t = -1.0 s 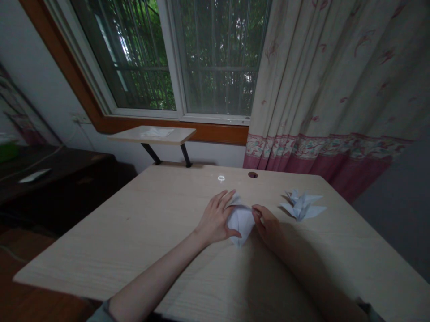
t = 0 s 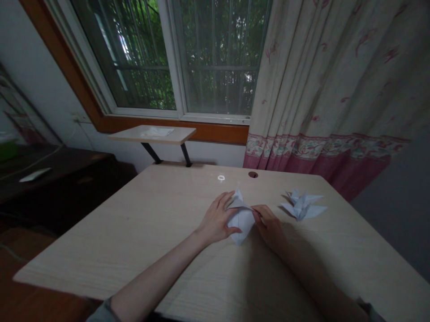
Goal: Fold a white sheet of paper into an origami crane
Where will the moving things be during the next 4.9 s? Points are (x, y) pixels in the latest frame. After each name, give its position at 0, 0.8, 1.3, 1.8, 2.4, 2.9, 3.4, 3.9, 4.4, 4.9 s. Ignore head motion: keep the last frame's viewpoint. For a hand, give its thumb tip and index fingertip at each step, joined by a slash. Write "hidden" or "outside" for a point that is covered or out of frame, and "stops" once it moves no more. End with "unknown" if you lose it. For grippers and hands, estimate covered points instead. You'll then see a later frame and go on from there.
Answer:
left hand: (241, 233)/(242, 208) (240, 234)/(241, 199) (240, 233)/(235, 194) (241, 233)/(237, 194) (244, 232)/(240, 196) (242, 237)/(239, 196) (241, 236)/(241, 202) (242, 229)/(232, 204) (228, 204)/(233, 201) (236, 213)/(238, 198)
right hand: (255, 212)/(250, 211) (251, 221)/(246, 208) (248, 224)/(239, 210) (247, 222)/(239, 208) (248, 218)/(241, 207) (254, 216)/(246, 214) (251, 215)/(245, 209) (253, 214)/(247, 208) (255, 212)/(250, 208) (251, 215)/(248, 209)

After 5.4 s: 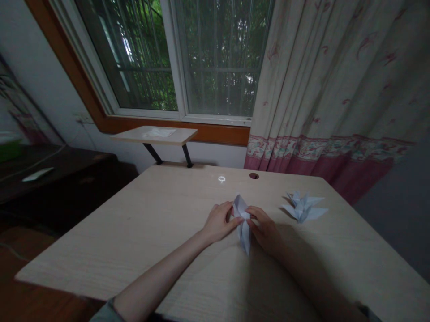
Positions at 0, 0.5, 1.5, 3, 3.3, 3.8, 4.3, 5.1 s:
left hand: (244, 219)/(238, 213) (240, 213)/(239, 205) (228, 214)/(239, 210) (238, 223)/(242, 209) (238, 231)/(241, 209) (243, 246)/(242, 209) (229, 219)/(240, 208) (231, 224)/(241, 208)
right hand: (249, 220)/(244, 213) (250, 219)/(246, 212) (255, 216)/(246, 214) (245, 226)/(240, 212) (247, 229)/(241, 212) (250, 224)/(240, 212) (243, 238)/(241, 212) (250, 225)/(243, 210)

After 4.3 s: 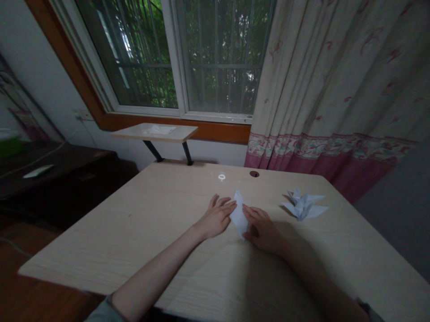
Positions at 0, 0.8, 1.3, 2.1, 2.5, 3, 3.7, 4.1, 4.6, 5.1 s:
left hand: (229, 217)/(240, 206) (231, 222)/(241, 206) (232, 225)/(241, 206) (231, 221)/(236, 215) (232, 215)/(236, 211) (232, 214)/(235, 205) (231, 213)/(233, 212) (233, 216)/(233, 214) (244, 240)/(236, 218) (234, 224)/(240, 218)
right hand: (243, 235)/(241, 209) (250, 222)/(243, 208) (250, 221)/(243, 209) (252, 219)/(247, 213) (253, 218)/(249, 211) (252, 216)/(249, 205) (249, 220)/(240, 211) (247, 221)/(240, 212) (250, 221)/(241, 213) (251, 219)/(246, 218)

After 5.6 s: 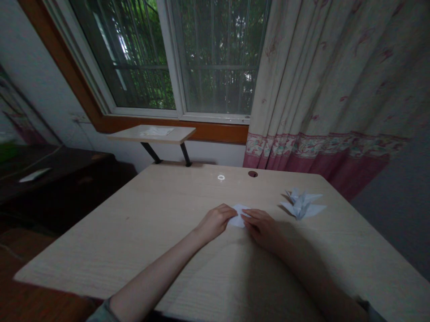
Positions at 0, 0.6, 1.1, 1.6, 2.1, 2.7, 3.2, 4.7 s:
left hand: (229, 217)/(240, 216) (236, 225)/(240, 220) (237, 224)/(239, 223) (237, 222)/(238, 224) (239, 221)/(240, 219) (239, 222)/(238, 217) stops
right hand: (248, 223)/(240, 217) (253, 226)/(242, 217) (249, 223)/(243, 221) (249, 221)/(248, 224) (250, 219)/(248, 222) (250, 218)/(248, 220) (256, 220)/(249, 221) (254, 222)/(241, 213)

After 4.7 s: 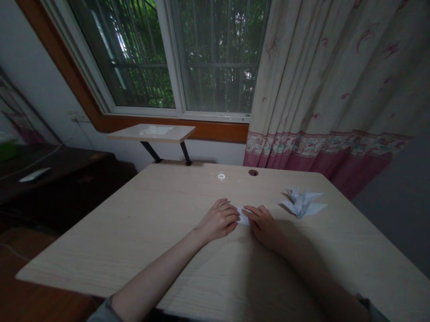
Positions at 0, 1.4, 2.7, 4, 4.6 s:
right hand: (254, 220)/(241, 211) (256, 226)/(247, 220) stops

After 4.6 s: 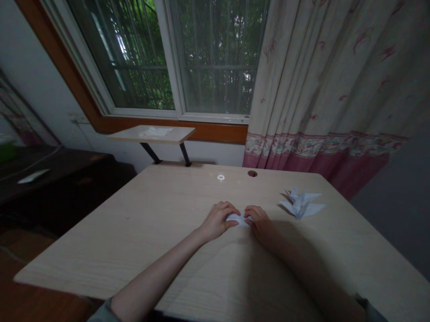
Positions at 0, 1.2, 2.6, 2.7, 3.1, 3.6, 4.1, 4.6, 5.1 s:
left hand: (239, 224)/(240, 215) (238, 225)/(243, 223) (236, 213)/(238, 217) (235, 213)/(238, 213) (234, 213)/(232, 213) (237, 220)/(233, 213) (238, 220)/(235, 214) (237, 220)/(238, 215) (239, 227)/(237, 222)

